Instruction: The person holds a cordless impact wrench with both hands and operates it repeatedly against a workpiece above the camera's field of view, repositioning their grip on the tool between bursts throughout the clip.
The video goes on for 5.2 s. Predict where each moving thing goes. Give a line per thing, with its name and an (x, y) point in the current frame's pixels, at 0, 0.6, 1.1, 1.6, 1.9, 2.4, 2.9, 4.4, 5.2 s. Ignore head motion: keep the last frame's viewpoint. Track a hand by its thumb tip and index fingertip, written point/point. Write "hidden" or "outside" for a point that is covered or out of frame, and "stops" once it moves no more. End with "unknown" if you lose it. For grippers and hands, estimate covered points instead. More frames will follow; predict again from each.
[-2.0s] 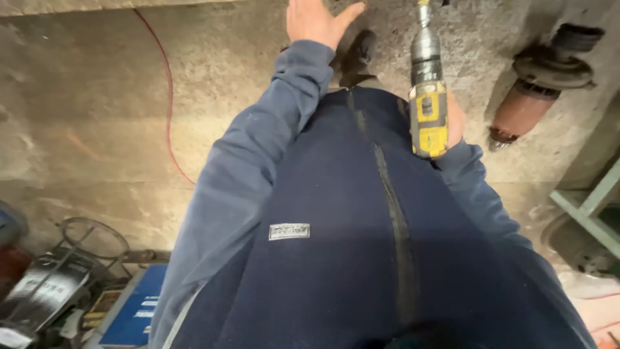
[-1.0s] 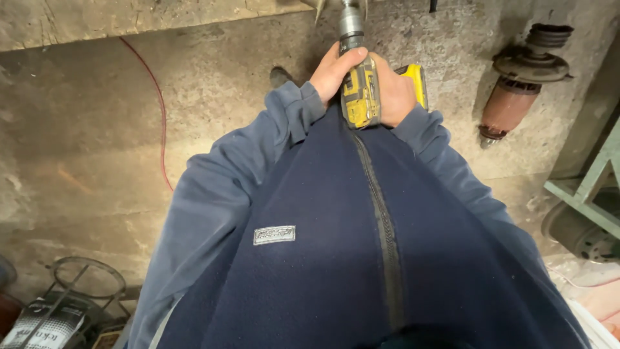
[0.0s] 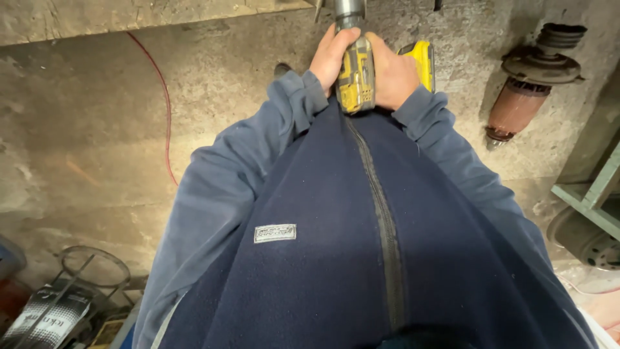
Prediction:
yellow and black cordless impact wrench: (356, 64) (354, 67) (349, 69) (347, 65) (347, 69) (349, 70) (347, 69) (345, 69) (342, 67)
left hand: (351, 34)/(358, 30) (347, 37)/(354, 41) (346, 34)/(354, 36) (346, 31)/(350, 35) (349, 36)/(356, 37) (350, 37)/(357, 38) (343, 38)/(352, 35) (339, 38)/(348, 37) (336, 38)/(344, 35)
right hand: (358, 74)/(365, 39) (356, 87)/(363, 49) (360, 81)/(364, 45) (357, 80)/(362, 34) (363, 84)/(364, 41) (354, 88)/(361, 47) (356, 85)/(360, 44) (358, 86)/(358, 40) (351, 86)/(353, 44)

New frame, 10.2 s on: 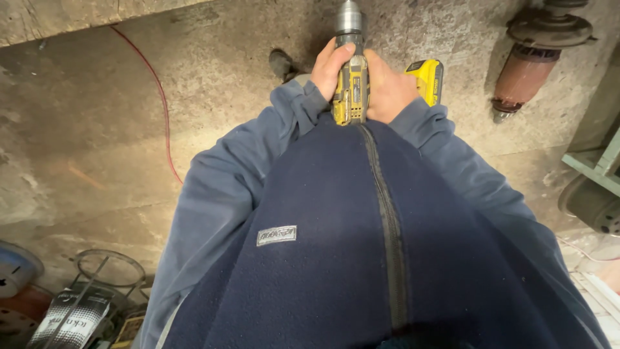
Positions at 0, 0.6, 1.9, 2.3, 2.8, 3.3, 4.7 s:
left hand: (347, 49)/(355, 43) (347, 48)/(354, 44) (349, 49)/(355, 45) (348, 50)/(355, 46) (344, 51)/(351, 47) (346, 50)/(352, 46) (356, 39)/(359, 35)
right hand: (360, 93)/(362, 60) (371, 101)/(367, 52) (366, 94)/(364, 60) (372, 98)/(368, 51) (371, 94)/(364, 53) (372, 98)/(364, 57) (359, 89)/(366, 43)

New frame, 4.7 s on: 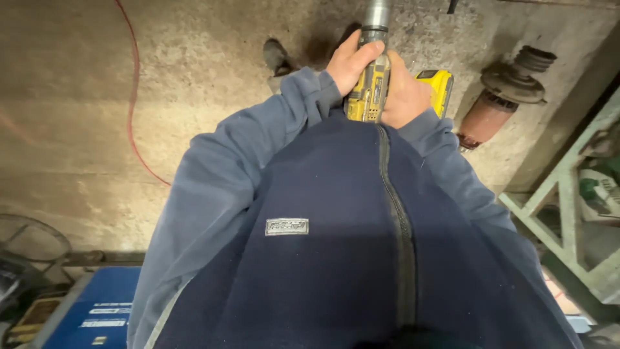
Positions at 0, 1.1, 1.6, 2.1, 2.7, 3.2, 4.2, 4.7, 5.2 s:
right hand: (371, 95)/(386, 53) (369, 102)/(386, 56) (366, 97)/(382, 57) (369, 95)/(383, 58) (362, 95)/(376, 65) (369, 98)/(385, 54) stops

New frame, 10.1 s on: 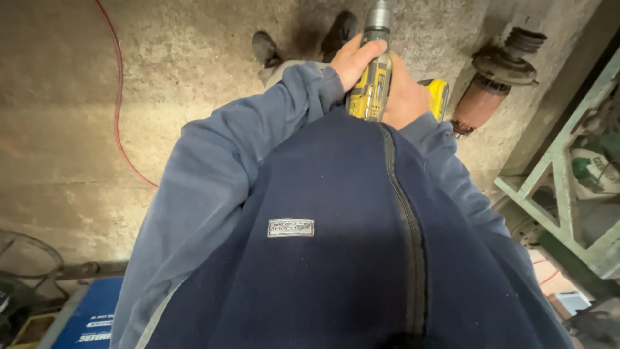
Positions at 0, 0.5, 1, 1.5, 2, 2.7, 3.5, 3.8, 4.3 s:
left hand: (378, 46)/(382, 47) (380, 46)/(382, 43) (379, 47)/(381, 45) (381, 46)/(384, 42) (381, 44)/(383, 39) (378, 45)/(382, 43) (380, 42)/(382, 39) (385, 43)/(387, 39) (365, 42)/(371, 36)

